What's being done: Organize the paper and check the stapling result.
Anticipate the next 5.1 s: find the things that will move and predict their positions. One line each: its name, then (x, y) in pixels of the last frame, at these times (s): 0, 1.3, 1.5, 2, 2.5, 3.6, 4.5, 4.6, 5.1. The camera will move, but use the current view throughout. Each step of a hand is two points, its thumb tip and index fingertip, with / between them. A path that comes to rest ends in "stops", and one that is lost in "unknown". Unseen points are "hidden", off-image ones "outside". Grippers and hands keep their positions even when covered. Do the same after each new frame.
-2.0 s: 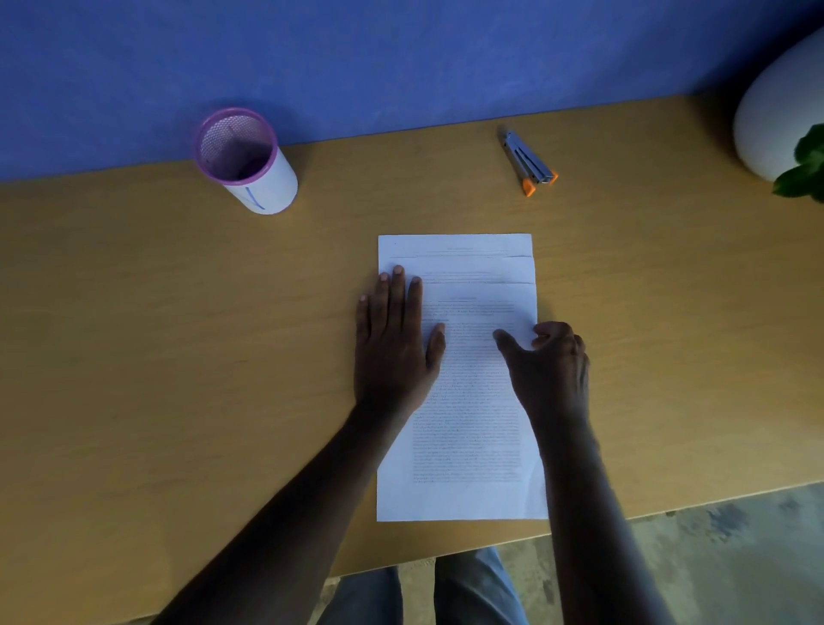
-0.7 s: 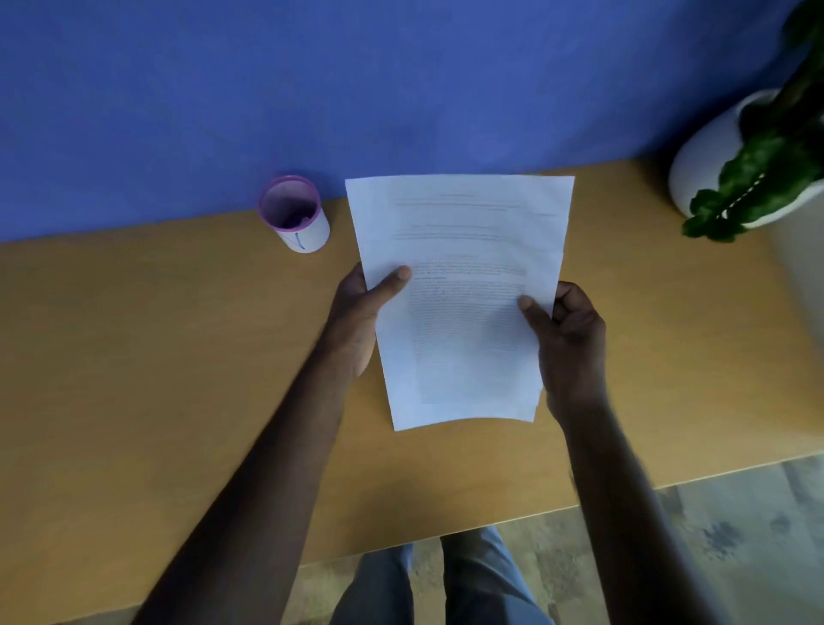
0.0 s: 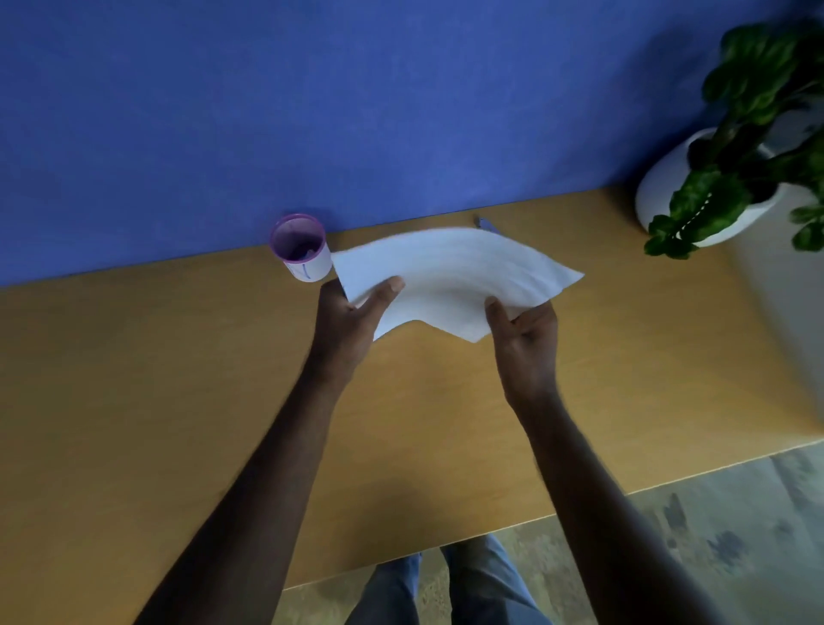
stack of printed white paper: (440, 280) (458, 304) (462, 307) (460, 317) (453, 343) (443, 345) (437, 349) (439, 348) (439, 335)
small stapler with orange tips: (488, 227) (488, 227) (488, 227) (488, 227) (488, 227) (488, 227) (499, 235) (500, 235) (542, 212)
left hand: (398, 281)/(398, 260) (416, 299)/(413, 279) (423, 305)/(421, 284) (423, 317)/(422, 297) (397, 280)/(399, 301) (391, 288)/(379, 321) (394, 294)/(386, 310) (395, 292)/(388, 310) (402, 274)/(390, 301)
right hand: (491, 301)/(497, 278) (502, 312)/(505, 287) (505, 319)/(509, 290) (502, 330)/(503, 305) (503, 346)/(504, 324) (497, 346)/(498, 331) (497, 257)/(513, 244) (499, 251)/(514, 241) (514, 198)/(538, 206)

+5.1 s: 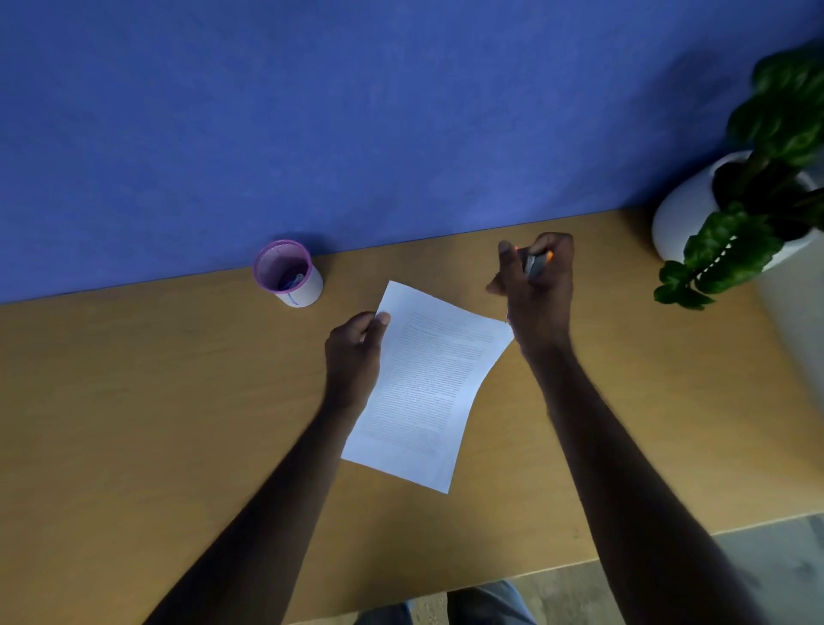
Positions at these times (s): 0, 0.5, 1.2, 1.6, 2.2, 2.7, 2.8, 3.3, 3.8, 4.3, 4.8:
stack of printed white paper: (421, 384) (395, 409) (386, 428) (386, 432) (384, 428) (383, 416) (384, 411) (397, 409) (400, 401) (404, 385) (404, 387)
small stapler with orange tips: (534, 263) (449, 310) (422, 355) (424, 355) (419, 345) (500, 287) (499, 283) (496, 266) (501, 272) stops
left hand: (385, 315)/(369, 347) (387, 335)/(389, 347) (395, 352)/(394, 350) (396, 357)/(396, 352) (393, 352)/(394, 346) (367, 339)/(367, 360) (367, 336)/(364, 359) (372, 336)/(370, 359) (373, 329)/(363, 356) (341, 326)/(334, 358) (342, 382)/(355, 382)
right hand: (505, 243)/(531, 252) (431, 314)/(444, 291) (399, 365)/(408, 338) (399, 363)/(411, 344) (393, 349)/(398, 337) (491, 294)/(493, 277) (497, 296)/(497, 276) (502, 275)/(507, 255) (500, 283)/(517, 259) (469, 374)/(460, 371) (462, 415)/(457, 409)

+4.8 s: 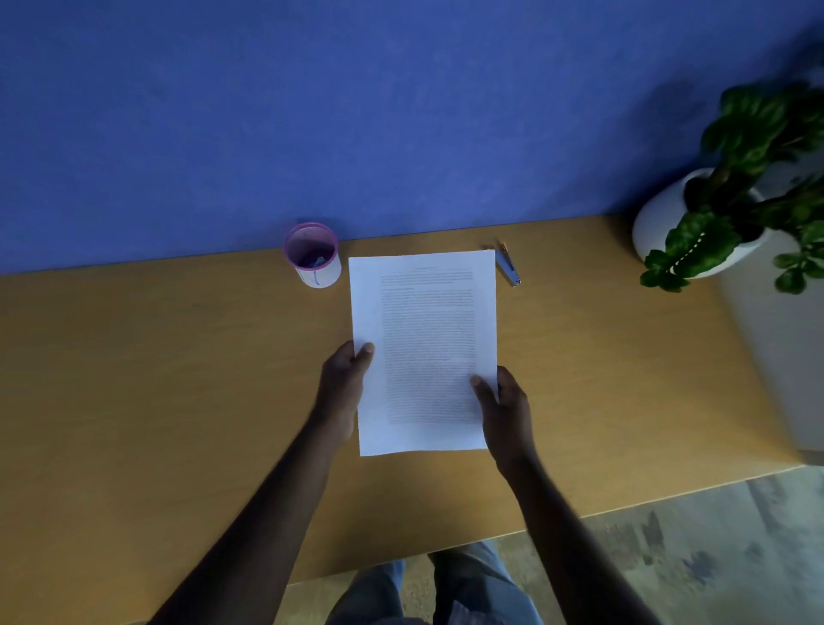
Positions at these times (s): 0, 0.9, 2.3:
left hand: (371, 346)/(381, 348) (362, 371)/(372, 376) (375, 392)/(359, 383)
right hand: (477, 379)/(472, 374) (477, 377)/(475, 349) (470, 390)/(474, 357)

